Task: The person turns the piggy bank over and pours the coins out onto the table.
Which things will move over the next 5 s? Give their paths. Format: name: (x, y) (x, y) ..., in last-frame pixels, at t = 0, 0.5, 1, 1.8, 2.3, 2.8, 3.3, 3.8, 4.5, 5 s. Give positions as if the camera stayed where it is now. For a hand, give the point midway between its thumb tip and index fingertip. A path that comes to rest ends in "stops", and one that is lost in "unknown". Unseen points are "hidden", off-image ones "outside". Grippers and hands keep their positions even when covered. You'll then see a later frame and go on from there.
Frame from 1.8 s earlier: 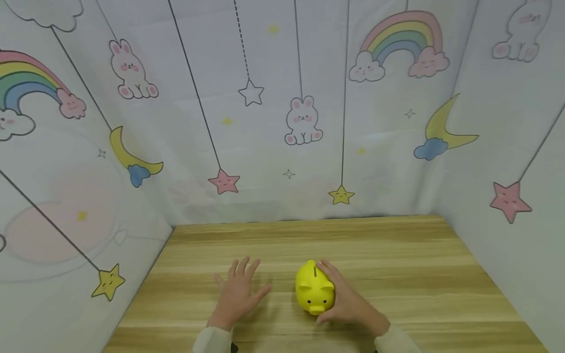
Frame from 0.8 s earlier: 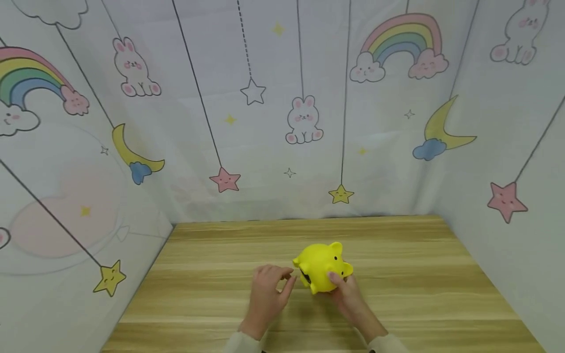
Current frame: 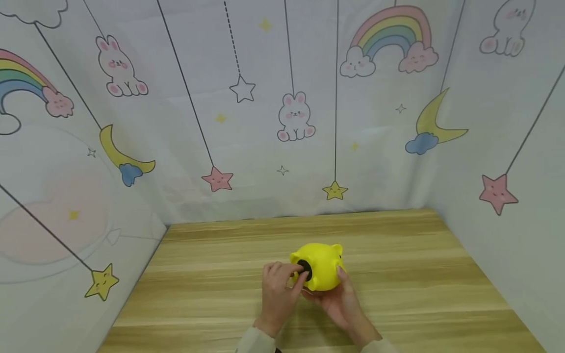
yellow piggy bank: (320, 267) (319, 269) (319, 269) (319, 267) (320, 274) (320, 275) (315, 279) (312, 275) (308, 283) (309, 278)
round black plug: (304, 270) (303, 270) (304, 269) (300, 268) (268, 280) (261, 287) (255, 295) stops
left hand: (301, 268) (300, 267) (300, 266) (295, 264) (263, 277) (262, 287) (299, 275) (297, 271) (293, 274) (293, 273)
right hand: (323, 260) (322, 263) (322, 264) (325, 261) (320, 261) (318, 261) (315, 264) (318, 269) (316, 277) (316, 274)

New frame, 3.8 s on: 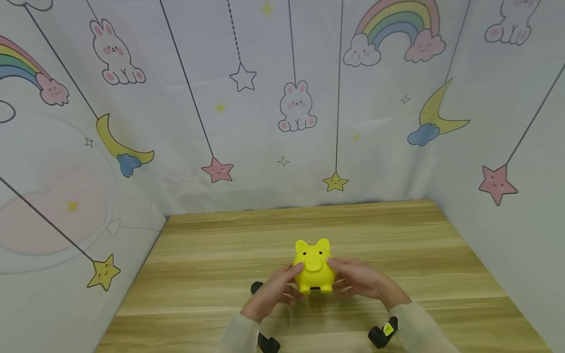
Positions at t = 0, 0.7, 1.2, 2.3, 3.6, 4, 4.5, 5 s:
yellow piggy bank: (313, 267) (309, 274) (310, 270) (313, 277) (313, 265) (313, 267) (314, 268) (316, 279)
right hand: (319, 261) (317, 269) (317, 266) (318, 268) (320, 262) (320, 264) (321, 264) (323, 272)

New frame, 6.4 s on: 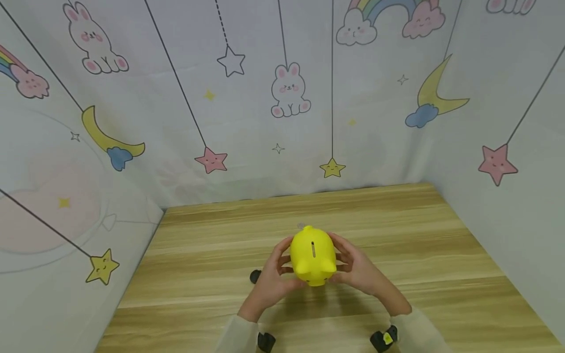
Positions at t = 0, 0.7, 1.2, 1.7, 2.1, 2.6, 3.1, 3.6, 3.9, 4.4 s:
yellow piggy bank: (313, 256) (315, 271) (314, 262) (314, 259) (314, 259) (315, 259) (317, 271) (316, 265) (316, 262) (316, 257)
right hand: (321, 253) (322, 265) (322, 255) (322, 255) (322, 255) (322, 256) (323, 261) (325, 257) stops

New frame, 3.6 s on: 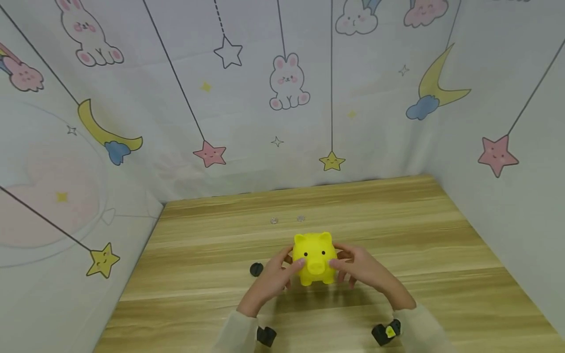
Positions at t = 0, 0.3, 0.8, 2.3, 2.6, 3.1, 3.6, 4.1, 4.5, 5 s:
left hand: (297, 249) (298, 251) (298, 251) (296, 262) (298, 254) (300, 252) (300, 254) (301, 257) (299, 264) (303, 254)

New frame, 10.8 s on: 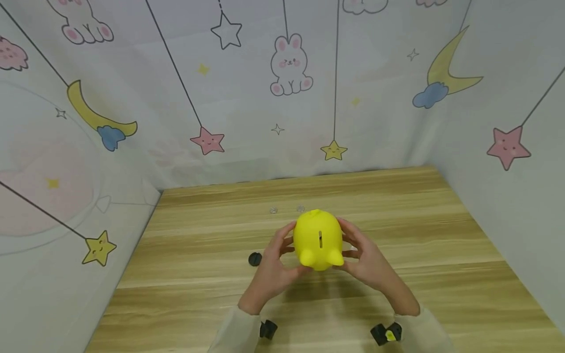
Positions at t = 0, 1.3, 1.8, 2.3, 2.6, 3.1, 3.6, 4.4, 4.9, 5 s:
yellow piggy bank: (318, 239) (315, 246) (315, 248) (316, 242) (316, 243) (316, 242) (316, 243) (315, 256) (315, 249) (314, 248)

